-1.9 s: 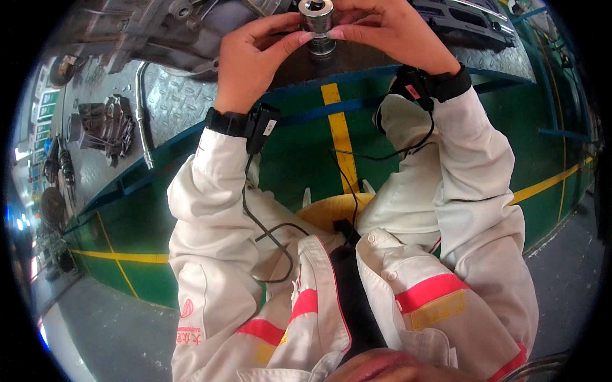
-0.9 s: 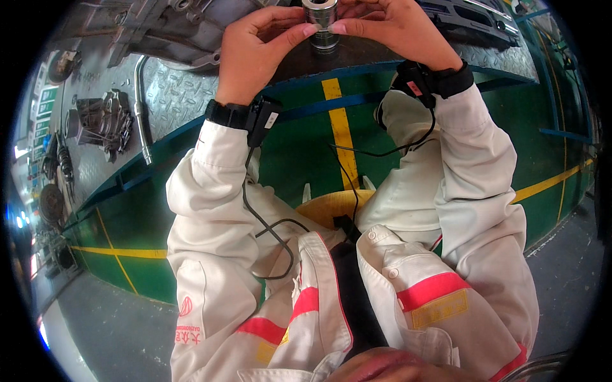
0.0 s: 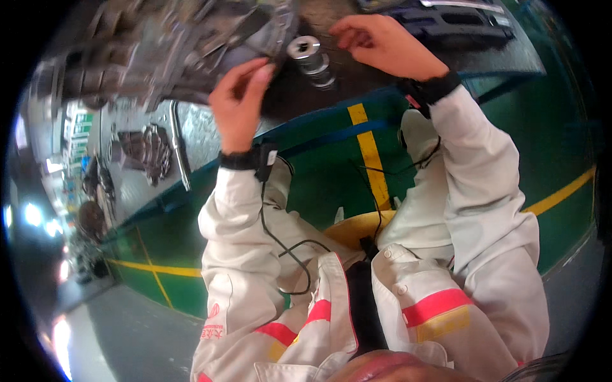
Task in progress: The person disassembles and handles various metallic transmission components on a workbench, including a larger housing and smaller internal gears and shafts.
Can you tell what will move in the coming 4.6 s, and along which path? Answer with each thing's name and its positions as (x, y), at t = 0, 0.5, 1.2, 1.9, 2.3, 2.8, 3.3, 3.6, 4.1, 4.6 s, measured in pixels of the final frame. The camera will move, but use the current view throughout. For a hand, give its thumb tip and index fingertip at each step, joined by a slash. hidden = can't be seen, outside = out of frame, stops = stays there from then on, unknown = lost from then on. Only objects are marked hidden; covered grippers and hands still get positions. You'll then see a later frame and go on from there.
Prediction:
left hand: (260, 70)/(262, 60) (215, 80)/(220, 81) (180, 110)/(164, 96) (168, 101)/(166, 97) (130, 149)/(147, 149) unknown
right hand: (357, 47)/(333, 30) (350, 44)/(347, 44) (419, 103)/(411, 88) (422, 121)/(410, 111) (432, 120)/(432, 117) (448, 94)/(442, 78) (453, 61)/(436, 35) (421, 49)/(410, 25) (382, 54)/(382, 45) (397, 54)/(396, 47)

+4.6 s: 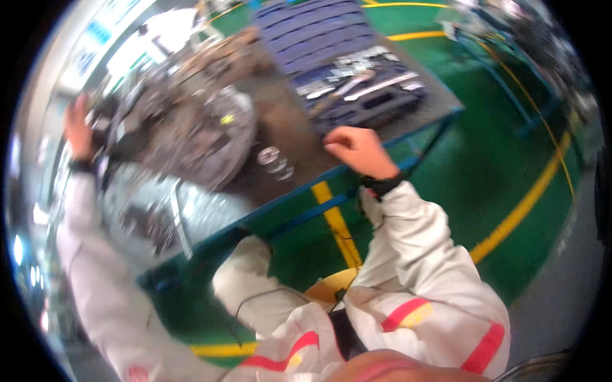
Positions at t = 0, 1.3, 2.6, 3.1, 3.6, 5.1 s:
left hand: (90, 111)/(86, 96) (131, 105)/(127, 109) (91, 135)/(89, 135) (77, 149)/(77, 154) (77, 154)/(81, 159) (111, 140)/(111, 145)
right hand: (330, 147)/(330, 141) (327, 158)/(328, 152) (305, 151)/(305, 139) (239, 131)/(237, 128) (219, 163)/(206, 158) (297, 134)/(285, 130)

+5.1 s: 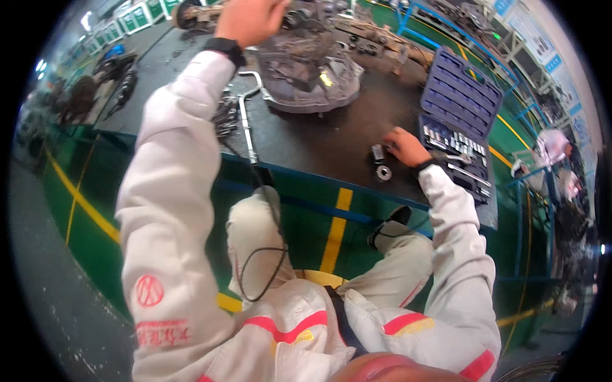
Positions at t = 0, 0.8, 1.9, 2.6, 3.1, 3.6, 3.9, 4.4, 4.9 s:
large chrome socket: hidden (411, 164) hidden hidden (414, 161) (404, 153) (402, 154) (396, 149) (390, 144)
large chrome socket: (378, 154) (378, 154) (378, 154) (378, 154) (378, 154) (373, 151) (372, 152) (359, 153) (379, 164)
small chrome socket: (384, 146) (384, 146) (384, 146) (384, 146) (384, 146) (384, 146) (384, 146) (365, 141) hidden
left hand: (291, 4)/(280, 7) (294, 18)/(252, 18) (336, 20)/(313, 10) (327, 19)/(303, 22) (379, 140)/(379, 135) (379, 148)/(370, 139) (379, 156)/(372, 145) (360, 157)/(357, 142) (378, 171)/(386, 154)
right hand: (389, 149)/(384, 139) (383, 166)/(387, 152) (425, 161)/(419, 170) (441, 166)/(437, 169) (417, 154)/(417, 149) (403, 157)/(403, 153) (401, 157)/(400, 143) (381, 147)/(368, 132) (388, 139)/(391, 141)

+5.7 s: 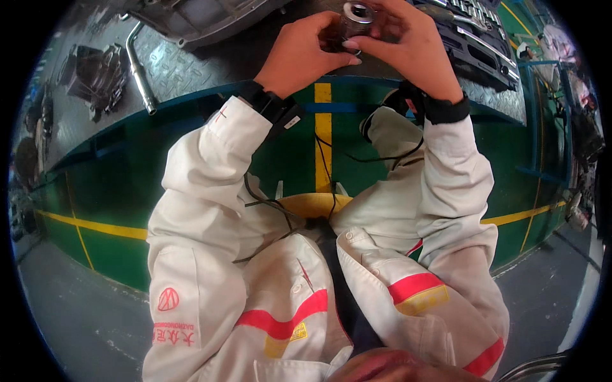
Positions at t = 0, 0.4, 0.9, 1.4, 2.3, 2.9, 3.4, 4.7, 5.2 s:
large chrome socket: (356, 19) (334, 13) (340, 22) (346, 29) (343, 35) (328, 36) stops
large chrome socket: (352, 43) (334, 33) (338, 38) (341, 46) (337, 51) (324, 54) (326, 55) stops
left hand: (353, 59)/(348, 27) (339, 41)/(336, 21) (345, 47)/(343, 12) (347, 56)/(348, 24) (340, 62)/(344, 23) (328, 63)/(332, 31) (332, 63)/(334, 30) (327, 62)/(330, 34) (326, 62)/(329, 39)
right hand: (352, 40)/(352, 1) (340, 23)/outside (346, 26)/outside (354, 36)/outside (350, 45)/(345, 7) (333, 47)/(329, 5) (335, 44)/(329, 5) (341, 42)/(336, 8) (341, 45)/(334, 8)

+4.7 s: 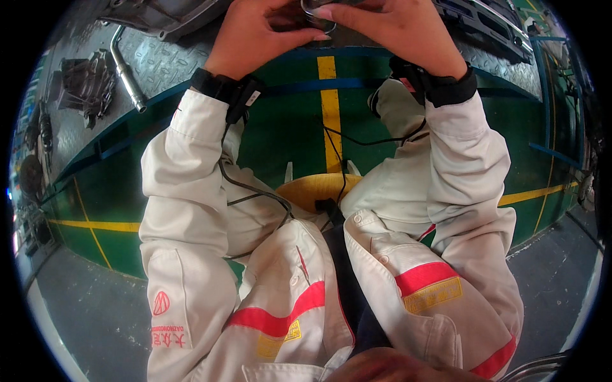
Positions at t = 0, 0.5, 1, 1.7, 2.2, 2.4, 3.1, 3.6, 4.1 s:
large chrome socket: (319, 7) (318, 6) (318, 5) outside stops
left hand: (320, 34)/(320, 4) (319, 34)/(319, 9) (322, 35)/(319, 10) (309, 42)/(308, 7) (316, 48)/outside (315, 46)/outside (303, 10)/outside (316, 24)/outside (315, 31)/outside
right hand: (330, 9)/outside (330, 12)/outside (333, 16)/outside (347, 7)/outside outside outside outside outside outside

